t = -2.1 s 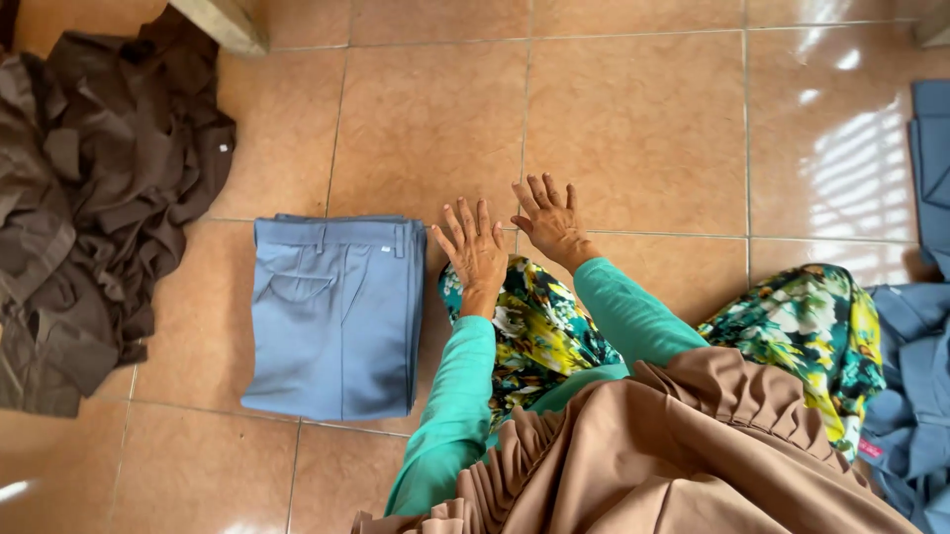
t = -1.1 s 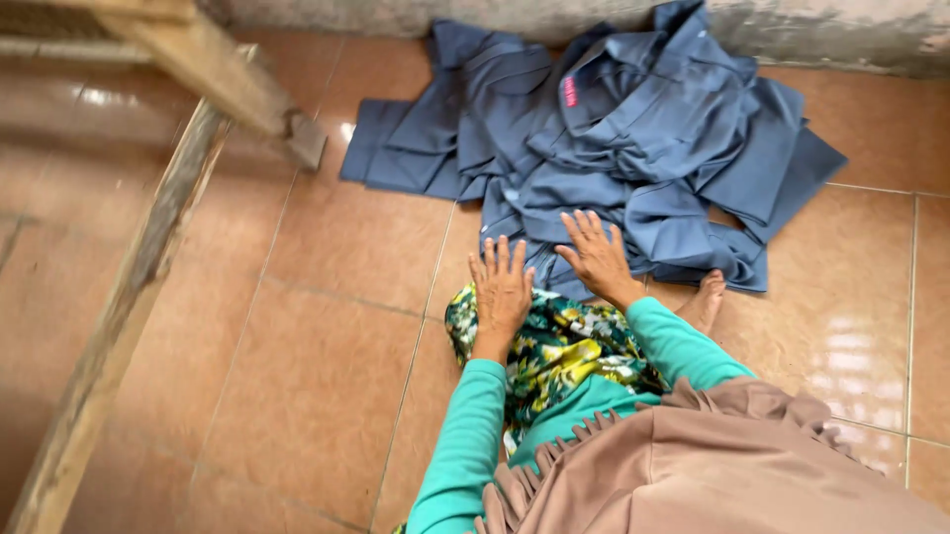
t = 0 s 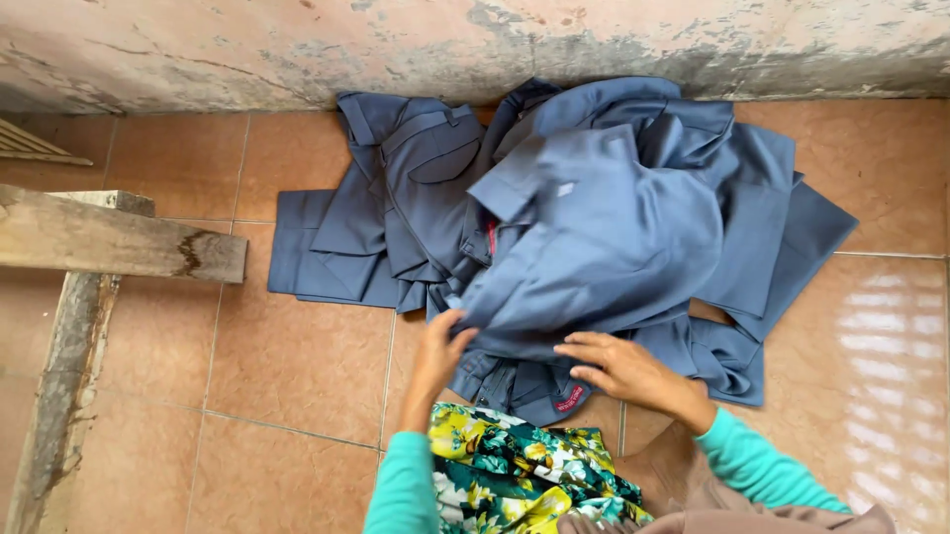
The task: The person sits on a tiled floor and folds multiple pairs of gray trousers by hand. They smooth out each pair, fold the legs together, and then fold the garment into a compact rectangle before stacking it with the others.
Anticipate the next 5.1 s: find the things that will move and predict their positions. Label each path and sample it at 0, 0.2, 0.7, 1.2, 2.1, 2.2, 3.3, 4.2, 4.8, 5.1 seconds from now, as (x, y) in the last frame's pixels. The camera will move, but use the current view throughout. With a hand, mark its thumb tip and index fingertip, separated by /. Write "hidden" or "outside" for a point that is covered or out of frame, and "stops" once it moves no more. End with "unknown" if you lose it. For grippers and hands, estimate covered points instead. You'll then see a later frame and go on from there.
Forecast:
blue-gray trousers: (594, 245) (559, 261) (547, 251) (535, 273) (463, 306) (446, 310) (345, 358) outside outside outside
left hand: (475, 331)/(466, 313) (420, 361)/(413, 346) (437, 289)/(423, 254) (427, 338)/(428, 309) (289, 389)/(286, 364) (275, 402)/(274, 377) outside outside outside outside
right hand: (573, 362)/(557, 342) (566, 256)/(552, 242) (500, 278)/(488, 274) (461, 232)/(444, 191) (479, 274)/(475, 248) (481, 266)/(474, 238) (399, 356)/(397, 359) outside (380, 493)/(382, 492) (236, 485)/(199, 510)

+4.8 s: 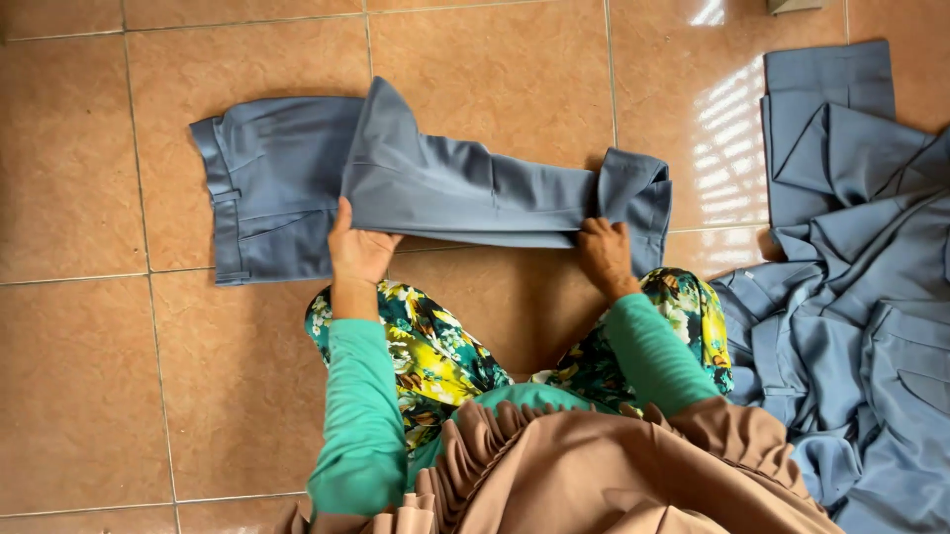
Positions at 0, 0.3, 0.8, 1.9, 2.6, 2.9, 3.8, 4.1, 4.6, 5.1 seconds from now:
blue-gray trousers: (430, 185) (416, 137) (417, 178) (414, 174) (418, 175) (439, 172) (436, 180) (440, 181) (559, 193) (523, 198)
left hand: (339, 190)/(371, 182) (241, 135)/(272, 116) (317, 231)/(308, 242) (449, 242)/(453, 242) (455, 250)/(449, 244) (498, 271)/(507, 237) (473, 227)/(450, 218) (461, 244)/(458, 223) (561, 244)/(561, 224) (468, 236)/(461, 237)
right hand: (579, 240)/(581, 241) (714, 136)/(694, 100) (644, 258)/(624, 245) (630, 239)/(650, 223) (620, 231)/(639, 227) (701, 201)/(705, 188) (608, 208)/(627, 186) (608, 226)/(627, 206) (662, 189)/(664, 155) (540, 251)/(549, 224)

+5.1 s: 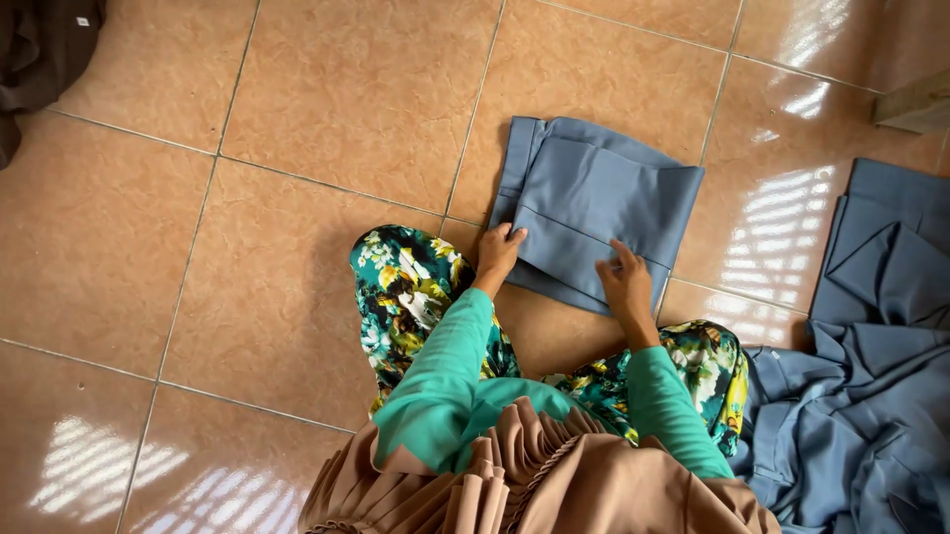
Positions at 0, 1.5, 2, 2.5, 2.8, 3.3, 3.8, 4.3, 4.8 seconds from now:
blue-gray trousers: (594, 211) (581, 189) (570, 194) (572, 203) (570, 202) (568, 199) (564, 228) (511, 194) (206, 269)
left hand: (526, 229)/(516, 228) (612, 226)/(605, 231) (561, 267)/(537, 272) (556, 286)/(541, 293) (554, 284)/(540, 289) (557, 275)/(542, 278) (549, 290)/(539, 286) (434, 250)/(435, 234) (230, 348)/(202, 343)
right hand: (596, 263)/(612, 242) (595, 270)/(592, 267) (593, 283)/(606, 272) (592, 190)/(583, 157) (572, 172)/(577, 161) (615, 222)/(628, 204) (646, 217)/(646, 216) (578, 119)/(589, 97) (272, 199)/(286, 176)

